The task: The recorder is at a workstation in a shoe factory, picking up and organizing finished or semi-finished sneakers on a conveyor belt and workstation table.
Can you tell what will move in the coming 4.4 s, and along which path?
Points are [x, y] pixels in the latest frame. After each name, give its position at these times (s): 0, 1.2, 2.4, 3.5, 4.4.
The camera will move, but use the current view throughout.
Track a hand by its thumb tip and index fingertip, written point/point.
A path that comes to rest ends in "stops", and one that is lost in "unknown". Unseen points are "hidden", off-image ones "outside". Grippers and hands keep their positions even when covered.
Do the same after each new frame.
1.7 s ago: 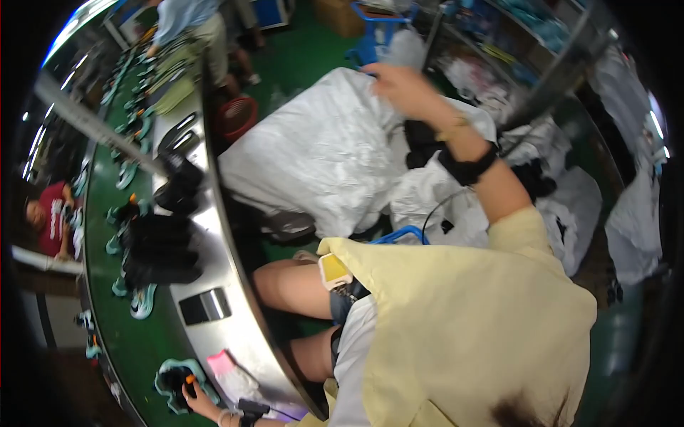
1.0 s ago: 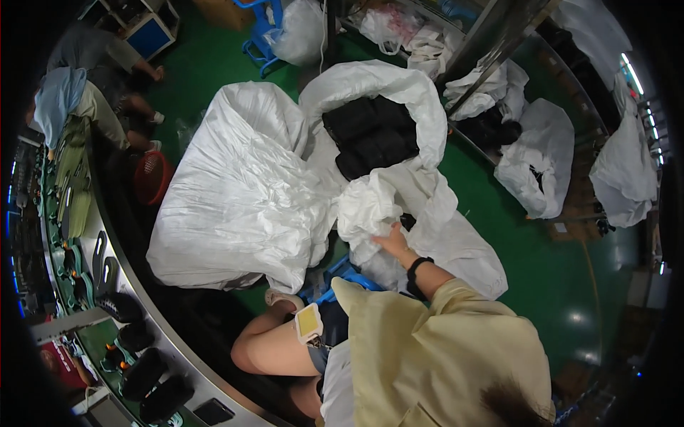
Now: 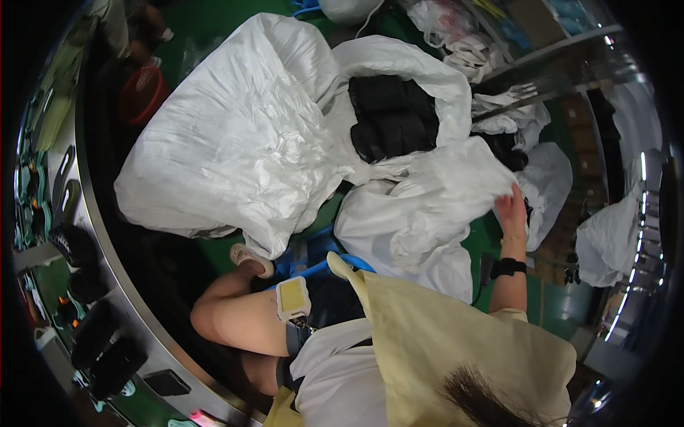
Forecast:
white woven sack: [427, 213] [403, 215] hidden hidden hidden
left hand: outside outside [128, 383]/[123, 389] [157, 421]/[157, 418] [164, 421]/[166, 413]
right hand: [511, 185]/[506, 190] [462, 232]/[463, 232] [93, 203]/[100, 202] outside/[135, 422] [168, 419]/[168, 412]

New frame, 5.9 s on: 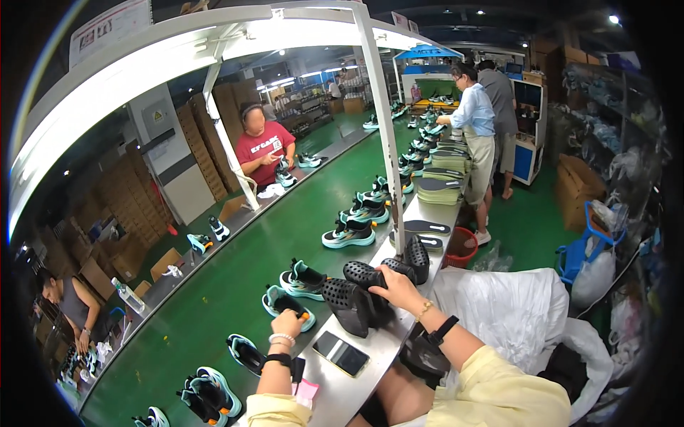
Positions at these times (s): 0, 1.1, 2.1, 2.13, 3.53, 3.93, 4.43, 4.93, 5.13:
black and teal sneaker: [287, 307] [253, 347] [231, 359] stops
black and teal sneaker: [306, 282] [306, 282] [296, 297] [295, 296] [270, 349] [261, 349] stops
black perforated shoe insert: [344, 299] [344, 299] [337, 299] [336, 298] [269, 343] hidden hidden hidden hidden
left hand: [304, 318]/[296, 317] [272, 370]/[265, 369] [302, 317]/[289, 297] [305, 312]/[293, 292] [253, 334]/[244, 328] [247, 334]/[247, 343] [249, 339]/[251, 351] [256, 348]/[237, 339] [253, 345]/[239, 340]
right hand: [371, 289]/[379, 269] [254, 348]/[256, 348] [343, 309]/[344, 296] [342, 310]/[343, 298] [272, 351]/[286, 338] [253, 343]/[256, 342] [253, 345]/[258, 347] [265, 357]/[260, 345] [324, 277]/[325, 264]

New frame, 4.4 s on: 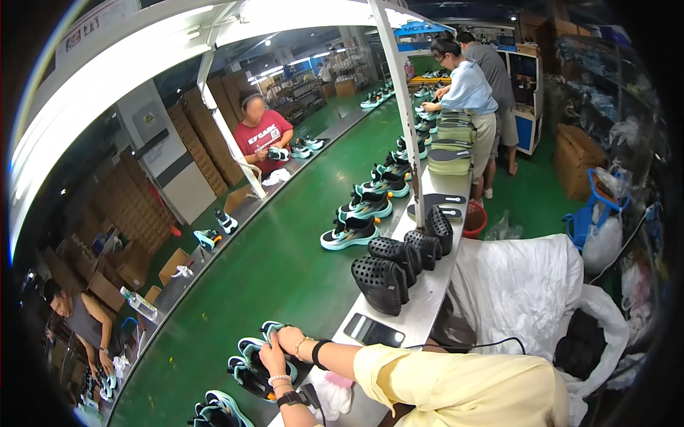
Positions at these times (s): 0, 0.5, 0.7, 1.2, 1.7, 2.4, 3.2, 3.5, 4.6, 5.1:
black and teal sneaker: [283, 342] [284, 348] [282, 344] [260, 359] stops
black and teal sneaker: [349, 234] [349, 234] [349, 234] [349, 234] [342, 240] [280, 340] [261, 359] [269, 356] [262, 366] [252, 410]
black perforated shoe insert: [388, 251] [388, 251] [387, 251] [386, 250] [389, 254] [392, 251] [269, 338] hidden hidden hidden
left hand: [273, 332]/[274, 344] [280, 341]/[258, 334] [276, 338]/[261, 334] [329, 266]/[319, 247] [349, 257]/[349, 238] [289, 350]/[284, 345] [295, 362]/[283, 357] [298, 363]/[286, 355] [289, 368]/[276, 363] outside
right hand: [276, 338]/[281, 340] [296, 348]/[289, 337] [353, 254]/[353, 240] [397, 248]/[402, 245] [402, 252]/[404, 247] [402, 267]/[404, 243] [269, 351]/[275, 336] [285, 346]/[283, 336] [268, 354]/[267, 351] [367, 387]/[366, 387]

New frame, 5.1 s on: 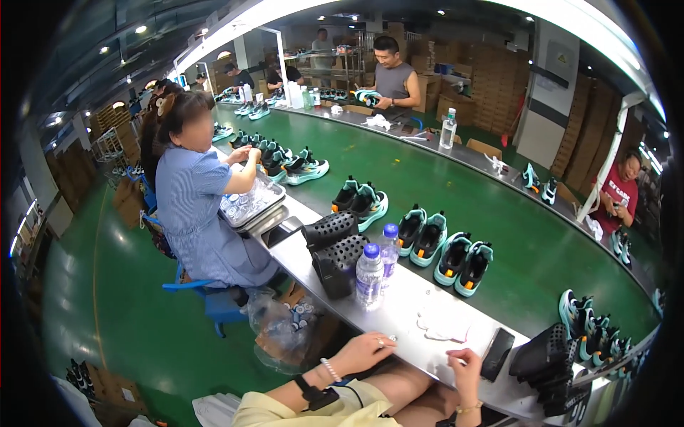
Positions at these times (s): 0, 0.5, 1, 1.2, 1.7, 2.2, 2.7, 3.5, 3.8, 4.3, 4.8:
left hand: [393, 350]/[395, 345] [407, 339]/[413, 324] [404, 335]/[413, 323] [403, 335]/[413, 322] [405, 337]/[410, 328] [404, 334]/[410, 323] [404, 332]/[409, 321] [404, 335]/[412, 324] [400, 332]/[408, 322] [401, 334]/[408, 324] [392, 331]/[397, 324]
right hand: [452, 356]/[453, 355] [450, 355]/[442, 358] [438, 358]/[435, 369] [434, 361]/[432, 371] [443, 360]/[436, 365] [451, 357]/[443, 352] [452, 354]/[443, 351] [460, 356]/[448, 357] [460, 354]/[447, 355] [458, 357]/[446, 358] [448, 356]/[440, 351]

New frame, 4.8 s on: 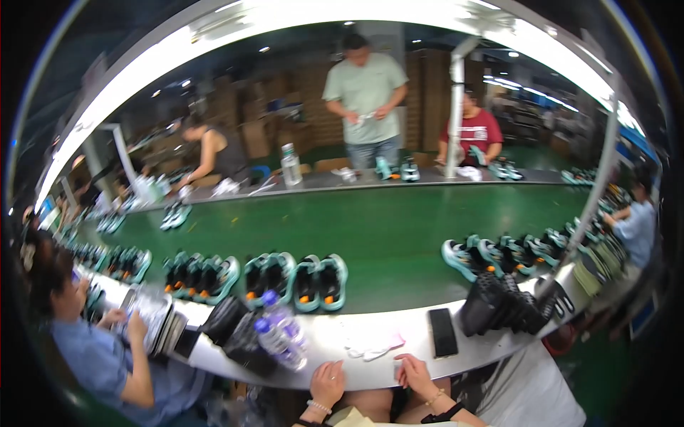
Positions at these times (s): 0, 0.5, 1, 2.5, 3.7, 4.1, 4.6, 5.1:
black and teal sneaker: [464, 259] [464, 259] [464, 259] [464, 259] [449, 256] [462, 253] [415, 266] [398, 280]
black and teal sneaker: [496, 256] [496, 256] [496, 256] [496, 256] [496, 256] [491, 256] [448, 271] [412, 273]
left hand: [341, 371]/[341, 363] [339, 370]/[339, 364] [340, 370]/[340, 364] [342, 370]/[342, 364] [472, 271]/[468, 250] [482, 276]/[486, 261] [444, 288]/[432, 275] [400, 290]/[393, 275]
right hand: [404, 360]/[395, 361] [400, 362]/[391, 364] [401, 363]/[392, 367] [401, 363]/[393, 367] [430, 362]/[422, 365] [433, 361]/[426, 362] [452, 345]/[451, 343] [496, 298]/[514, 296]

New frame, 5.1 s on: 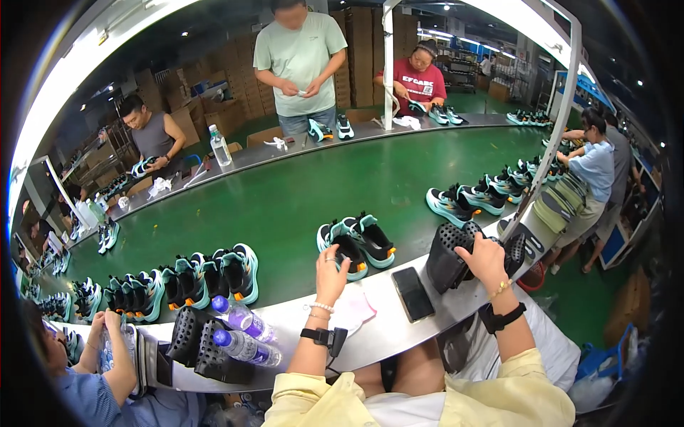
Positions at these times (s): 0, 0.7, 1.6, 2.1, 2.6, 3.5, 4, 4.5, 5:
black and teal sneaker: [342, 251] [337, 253] [335, 250] [332, 255] [328, 253] [303, 253] stops
black and teal sneaker: [372, 240] [372, 240] [372, 240] [372, 240] [372, 240] [340, 245] [329, 243] [323, 249] [311, 252]
black perforated shoe insert: [452, 243] [362, 256] hidden hidden hidden hidden hidden hidden hidden
black perforated shoe insert: hidden [473, 235] [473, 235] [473, 235] [478, 241] [350, 242] hidden hidden hidden
left hand: [349, 260]/[337, 245] [334, 227]/[330, 231] [336, 230]/[332, 231] [341, 250]/[329, 235] [320, 247]/[318, 234] [347, 271]/[341, 257] [342, 276]/[337, 269] [339, 271]/[335, 265] [324, 269]/[318, 256]
right hand: [458, 249]/[478, 245] [362, 256]/[382, 246] [332, 250]/[338, 250] [483, 229]/[487, 221] [481, 256]/[492, 240] [354, 251]/[366, 240] [339, 245]/[340, 247] [336, 245]/[337, 245] [329, 259]/[326, 251]

